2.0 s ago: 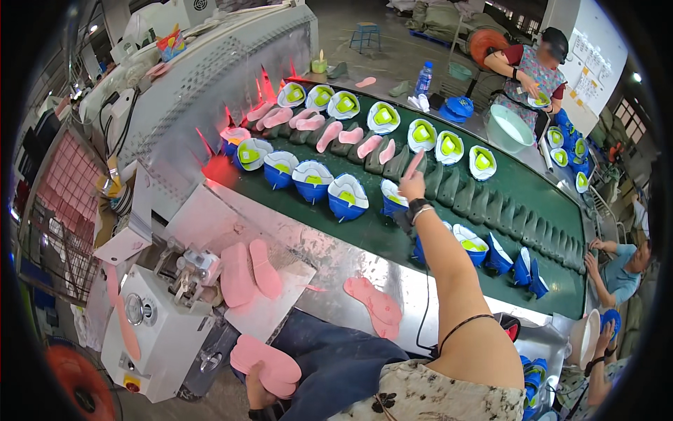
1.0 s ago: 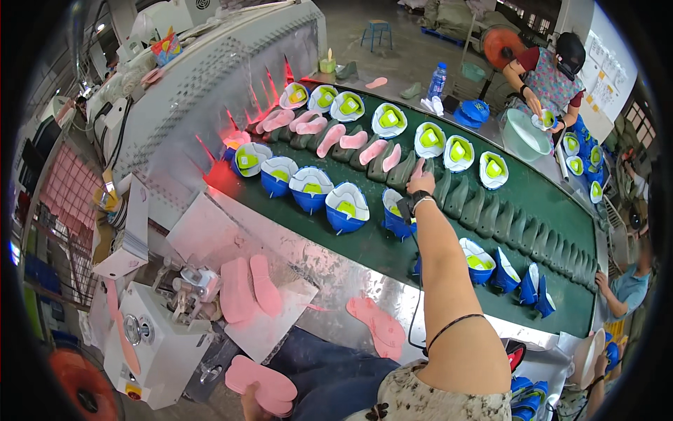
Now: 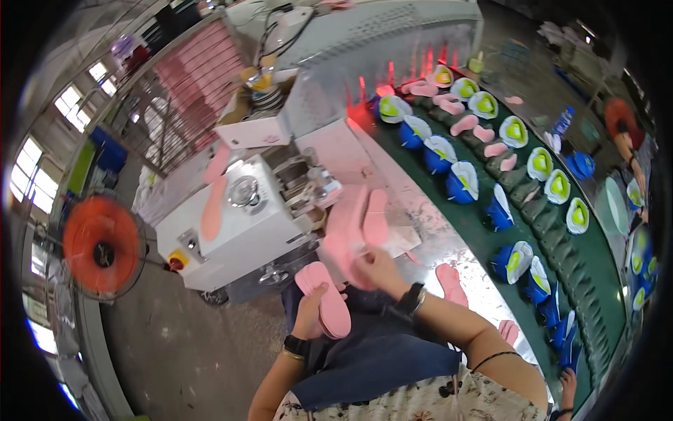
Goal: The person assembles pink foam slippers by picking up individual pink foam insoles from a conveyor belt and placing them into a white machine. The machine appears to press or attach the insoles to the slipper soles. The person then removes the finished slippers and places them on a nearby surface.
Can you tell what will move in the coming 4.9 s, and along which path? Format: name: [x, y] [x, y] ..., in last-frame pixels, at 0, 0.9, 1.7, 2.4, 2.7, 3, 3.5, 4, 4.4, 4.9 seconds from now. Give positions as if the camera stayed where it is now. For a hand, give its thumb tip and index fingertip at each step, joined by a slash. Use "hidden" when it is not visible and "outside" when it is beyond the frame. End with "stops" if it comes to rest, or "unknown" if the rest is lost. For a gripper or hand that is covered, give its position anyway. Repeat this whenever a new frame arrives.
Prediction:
stack of pink foam insoles: [324, 300] [313, 315] [331, 308] [325, 317] [316, 320] [309, 316] [326, 311] [337, 306] [316, 322] [315, 323]
pink foam insole: [347, 258] [339, 158] [517, 165] stops
pink foam insole: hidden hidden hidden [341, 198] [334, 198] [349, 157] [546, 210] [536, 190] stops
pink foam insole: hidden hidden hidden hidden hidden hidden hidden [348, 290] [340, 204] [335, 182]
left hand: [325, 286]/[336, 285] [304, 307]/[316, 306] [329, 305]/[334, 299] [320, 309]/[336, 303] [309, 312]/[325, 310] [304, 312]/[312, 306] [320, 307]/[331, 304] [336, 302]/[341, 299] [310, 314]/[325, 311] [307, 312]/[317, 310]
right hand: [359, 261]/[360, 257] [333, 171]/[336, 174] [434, 180]/[434, 176] [344, 189]/[351, 178] [357, 186]/[365, 176] [339, 169]/[343, 170] [534, 218]/[540, 215] [358, 285]/[365, 285] [341, 195]/[352, 190] [339, 183]/[345, 189]

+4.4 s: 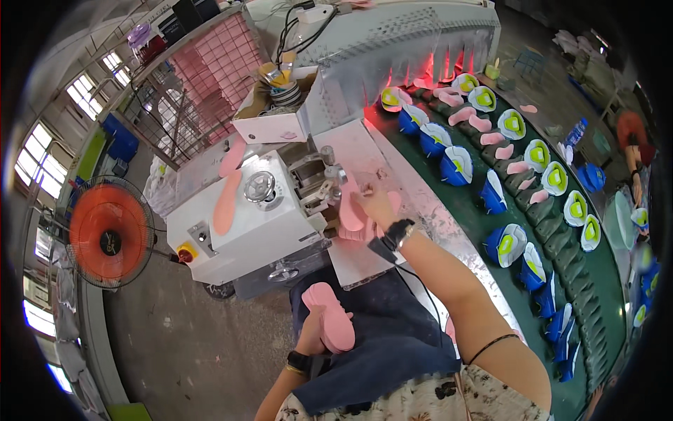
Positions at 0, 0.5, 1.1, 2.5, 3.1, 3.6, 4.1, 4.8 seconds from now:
stack of pink foam insoles: [330, 316] [329, 317] [337, 306] [328, 319] [330, 315] [346, 308] [330, 314] [333, 324]
pink foam insole: [351, 202] [346, 181] [549, 218] [543, 193] stops
pink foam insole: hidden hidden hidden [351, 201] [524, 200] [554, 211] stops
pink foam insole: hidden hidden hidden hidden hidden hidden [342, 302] [359, 190]
left hand: [325, 308]/[339, 305] [322, 307]/[331, 305] [331, 305]/[337, 298] [322, 307]/[336, 305] [322, 306]/[336, 305] [346, 306]/[351, 299] [333, 308]/[337, 302] [327, 313]/[336, 311]
right hand: [353, 194]/[362, 189] [351, 183]/[356, 188] [528, 219]/[534, 218] [371, 190]/[378, 180] [512, 204]/[517, 203] [435, 232]/[436, 233] [343, 294]/[349, 289] [376, 192]/[387, 177]

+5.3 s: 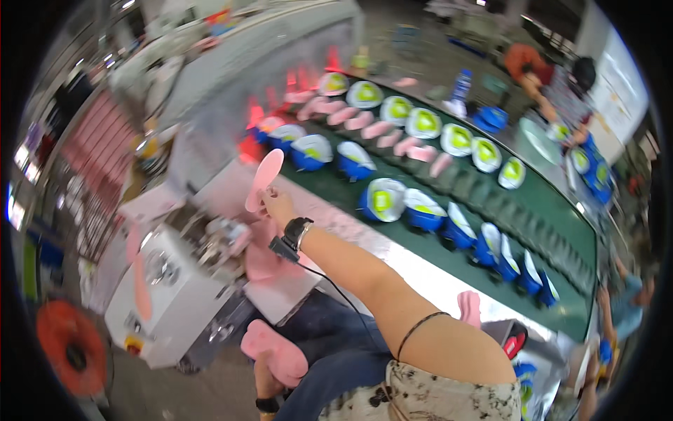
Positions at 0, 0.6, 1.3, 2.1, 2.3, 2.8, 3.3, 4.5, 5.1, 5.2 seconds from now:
stack of pink foam insoles: [276, 353] [286, 339] [287, 353] [278, 351] [280, 350] [292, 339] [285, 351] [288, 343] [301, 334] [290, 337]
pink foam insole: [264, 179] [455, 168] stops
pink foam insole: hidden hidden [267, 245] [262, 179] [360, 164] [472, 179] stops
pink foam insole: hidden hidden hidden hidden hidden hidden [294, 278] [421, 175] [486, 182] [486, 182]
left hand: [268, 354]/[276, 349] [281, 337]/[286, 329] [273, 341]/[288, 333] [290, 361]/[273, 339] [269, 343]/[280, 339] [289, 338]/[293, 328] [277, 339]/[290, 334] [275, 341]/[289, 337] [300, 331]/[303, 324] [287, 323]/[290, 316]
right hand: [261, 193]/[262, 197] [433, 170]/[437, 162] [274, 242]/[278, 233] [266, 194]/[266, 195] [359, 179]/[362, 178] [444, 181]/[447, 174] [294, 273]/[299, 271] [399, 181]/[402, 178] [317, 292]/[322, 294] [304, 319]/[305, 319]

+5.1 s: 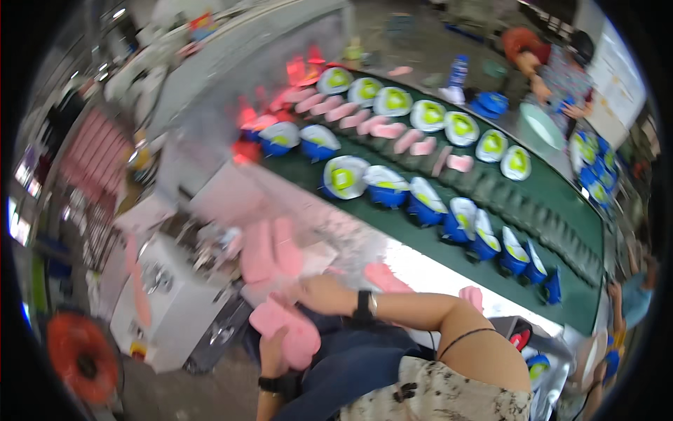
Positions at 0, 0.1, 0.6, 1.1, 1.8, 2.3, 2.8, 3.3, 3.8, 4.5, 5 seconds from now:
stack of pink foam insoles: [286, 332] [276, 336] [286, 351] [279, 357] [288, 345] [288, 345] [284, 358] [277, 362] [292, 342] [283, 344] [286, 365]
pink foam insole: hidden hidden [238, 247] [222, 224] [490, 187] [475, 175] stops
pink foam insole: hidden hidden hidden hidden hidden [286, 323] [235, 234] [244, 201] [496, 191] [487, 181] [487, 181]
left hand: [284, 329]/[288, 322] [271, 322]/[275, 316] [272, 341]/[288, 334] [266, 348]/[280, 340] [280, 338]/[290, 333] [284, 336]/[292, 333] [270, 349]/[287, 343] [266, 357]/[276, 353] [282, 341]/[289, 338] [279, 332]/[288, 328] [271, 355]/[293, 350]
right hand: [293, 289]/[300, 292] [284, 317]/[287, 316] [250, 228]/[254, 217] [237, 219]/[244, 218] [482, 195]/[485, 193] [294, 317]/[299, 310] [253, 239]/[264, 223] [245, 214]/[252, 211] [470, 195]/[477, 192] [295, 327]/[298, 323] [264, 239]/[267, 229]

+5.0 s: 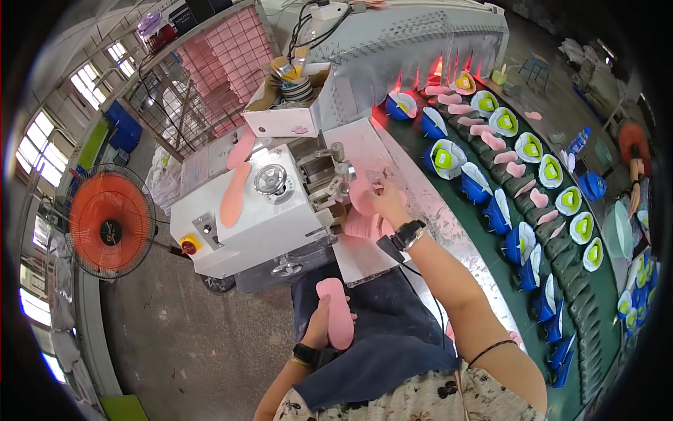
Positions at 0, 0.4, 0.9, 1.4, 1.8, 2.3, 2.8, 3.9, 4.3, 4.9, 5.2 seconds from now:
stack of pink foam insoles: [335, 312] [331, 312] [330, 307] [350, 302] [345, 304] [334, 318] [316, 316] [355, 301] [336, 318] stops
pink foam insole: [363, 194] [355, 187] [506, 186] [565, 241] stops
pink foam insole: hidden hidden hidden hidden [376, 276] [361, 179] [379, 158] [573, 249] stops
pink foam insole: hidden hidden hidden hidden hidden hidden hidden [386, 290] [379, 217] [374, 188] [447, 165]
left hand: [328, 297]/[348, 301] [322, 299]/[337, 302] [320, 297]/[330, 296] [349, 293]/[356, 293] [347, 293]/[355, 293] [324, 303]/[343, 306] [308, 300]/[323, 306] [360, 291]/[365, 287] [324, 298]/[347, 302] [321, 303]/[344, 314] [321, 302]/[344, 313]
right hand: [370, 193]/[374, 186] [369, 178]/[375, 173] [490, 195]/[490, 197] [535, 236]/[540, 230] [381, 274]/[383, 273] [373, 193]/[380, 185] [370, 165]/[369, 173] [382, 284]/[383, 280] [381, 216]/[387, 208] [375, 180]/[381, 181] [430, 175]/[429, 177]

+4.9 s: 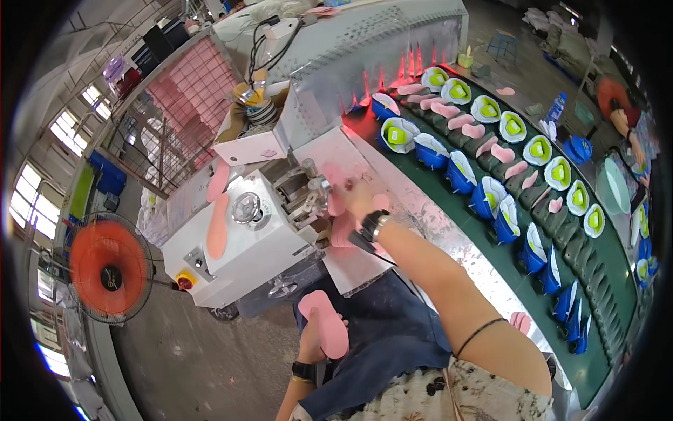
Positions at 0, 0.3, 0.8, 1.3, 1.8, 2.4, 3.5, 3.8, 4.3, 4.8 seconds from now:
stack of pink foam insoles: [325, 323] [328, 319] [346, 308] [350, 312] [334, 327] [323, 322] [350, 305] [333, 320] [333, 327] [322, 322]
pink foam insole: [334, 189] [400, 152] [564, 228] [567, 215] stops
pink foam insole: hidden hidden hidden [379, 297] [337, 205] [361, 168] [572, 229] stops
pink foam insole: hidden hidden hidden hidden hidden hidden [361, 277] [366, 237] [360, 209] [403, 154]
left hand: [313, 306]/[338, 313] [314, 306]/[339, 313] [342, 295]/[354, 299] [350, 300]/[360, 300] [321, 312]/[341, 311] [317, 316]/[321, 311] [348, 292]/[357, 290] [317, 302]/[342, 299] [322, 314]/[340, 309] [311, 311]/[324, 310]
right hand: [339, 183]/[347, 183] [391, 166]/[391, 168] [557, 239]/[560, 238] [370, 290]/[374, 286] [346, 205]/[353, 193] [346, 188]/[350, 180] [376, 285]/[376, 282] [367, 239]/[372, 226] [374, 199]/[374, 185] [407, 167]/[405, 169]

